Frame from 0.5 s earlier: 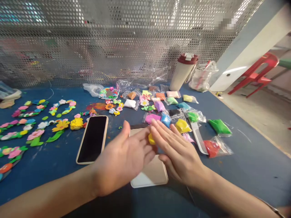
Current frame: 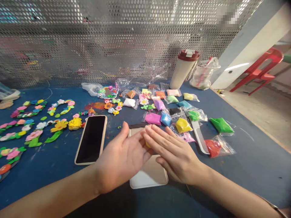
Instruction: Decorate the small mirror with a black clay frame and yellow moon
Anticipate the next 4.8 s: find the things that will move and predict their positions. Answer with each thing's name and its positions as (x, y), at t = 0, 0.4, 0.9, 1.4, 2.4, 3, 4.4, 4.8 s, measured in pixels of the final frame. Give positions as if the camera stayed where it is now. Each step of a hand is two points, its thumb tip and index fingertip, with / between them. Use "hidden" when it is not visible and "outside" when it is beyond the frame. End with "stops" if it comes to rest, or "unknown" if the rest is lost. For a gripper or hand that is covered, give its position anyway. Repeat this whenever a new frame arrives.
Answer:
small piece of yellow clay: (148, 145) (150, 145) (153, 144) (154, 143) (155, 144) (149, 139) (146, 137) (145, 136)
left hand: (132, 125)/(158, 128) (136, 122)/(159, 126) (142, 124)/(170, 135) (155, 138)/(163, 147) (156, 143)/(159, 143) (149, 141)/(150, 134) (146, 141)/(154, 126) (145, 139)/(152, 125)
right hand: (152, 165)/(140, 142) (151, 170)/(136, 145) (154, 149)/(150, 139) (151, 149)/(150, 137) (153, 151)/(148, 140) (157, 136)/(151, 129) (157, 151)/(153, 129) (158, 155)/(151, 133)

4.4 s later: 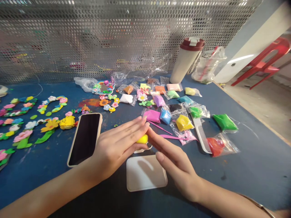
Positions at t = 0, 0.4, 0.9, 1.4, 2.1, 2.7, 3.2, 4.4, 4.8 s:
small piece of yellow clay: (143, 139) (141, 138) (146, 146) (156, 148) (155, 157) (149, 152) (150, 156) (152, 153) (151, 148)
left hand: (143, 143)/(152, 127) (141, 141)/(150, 126) (150, 151)/(156, 142) (155, 161)/(155, 138) (160, 173)/(161, 150) (158, 159)/(158, 146) (160, 169)/(155, 150) (153, 160)/(156, 152) (152, 152)/(145, 142)
right hand: (156, 155)/(151, 130) (156, 159)/(148, 134) (151, 150)/(148, 134) (160, 144)/(151, 140) (157, 157)/(148, 148) (151, 158)/(142, 146) (154, 161)/(144, 151) (164, 172)/(154, 136) (160, 163)/(148, 138)

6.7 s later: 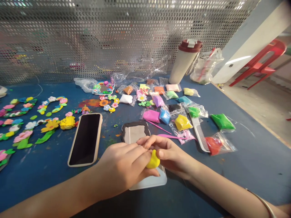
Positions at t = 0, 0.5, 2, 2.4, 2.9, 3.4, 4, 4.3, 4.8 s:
small piece of yellow clay: (154, 160) (147, 142) (150, 142) stops
left hand: (158, 172)/(149, 159) (148, 151)/(140, 143) (146, 146)/(150, 135) (142, 145)/(146, 144) (143, 146)/(147, 146) (143, 147)/(144, 146) (143, 147)/(142, 145) (143, 146)/(147, 146) (144, 147)/(145, 146)
right hand: (157, 155)/(148, 147) (146, 149)/(146, 140) (152, 142)/(152, 137) stops

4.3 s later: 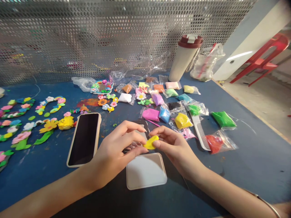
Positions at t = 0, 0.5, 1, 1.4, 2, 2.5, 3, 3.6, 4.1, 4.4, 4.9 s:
small piece of yellow clay: (151, 143) (151, 143) (155, 138) (154, 140) (153, 143) (153, 143) (154, 143) (155, 138) (159, 130) (156, 134) (152, 144)
left hand: (142, 146)/(146, 146) (143, 147)/(144, 146) (137, 137)/(142, 140) (138, 141)/(145, 141) (138, 148)/(146, 141) (138, 148)/(146, 140) (140, 148)/(147, 140) (130, 129)/(133, 143) (136, 132)/(137, 145) (162, 183)/(162, 198) (143, 144)/(151, 145)
right hand: (152, 142)/(151, 137) (152, 143)/(151, 136) (156, 141)/(155, 133) (154, 144)/(154, 137) (153, 146)/(153, 141) (153, 146)/(153, 141) (153, 145)/(153, 139) (157, 133)/(155, 133) (163, 124)/(160, 126) (162, 130)/(158, 127) (154, 143)/(150, 137)

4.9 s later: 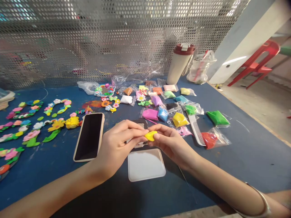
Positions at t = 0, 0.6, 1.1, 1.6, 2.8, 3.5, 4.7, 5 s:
small piece of yellow clay: (151, 136) (153, 139) (152, 138) (152, 140) (147, 136) (143, 137) (148, 138) (149, 141)
left hand: (143, 136)/(150, 136) (147, 140)/(152, 135) (148, 134)/(151, 135) (152, 139)/(157, 141) (147, 132)/(152, 135) (149, 134)/(150, 139) (145, 143)/(150, 133) (144, 146)/(149, 137)
right hand: (153, 135)/(150, 131) (158, 139)/(156, 133) (155, 143)/(154, 134) (150, 148)/(149, 135) (149, 147)/(151, 129) (151, 140)/(148, 132) (150, 134)/(147, 138) (149, 137)/(150, 144)

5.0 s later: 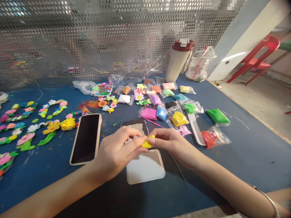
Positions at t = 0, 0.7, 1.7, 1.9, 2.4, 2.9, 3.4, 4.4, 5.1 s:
small piece of yellow clay: (147, 143) (149, 151) (147, 152) (145, 150) (142, 158) (144, 142) (146, 135) (144, 134) (145, 143)
left hand: (142, 149)/(147, 139) (148, 159)/(145, 145) (147, 142)/(137, 154) (146, 139)/(130, 150) (147, 145)/(135, 155) (144, 131)/(143, 145) (149, 140)/(145, 147) (148, 138)/(143, 152) (150, 150)/(148, 154)
right hand: (147, 140)/(148, 147) (149, 155)/(151, 154) (142, 157)/(153, 155) (142, 159)/(150, 153) (144, 161)/(151, 162) (148, 143)/(149, 141) (149, 137)/(144, 137) (153, 128)/(145, 133) (144, 144)/(145, 144)

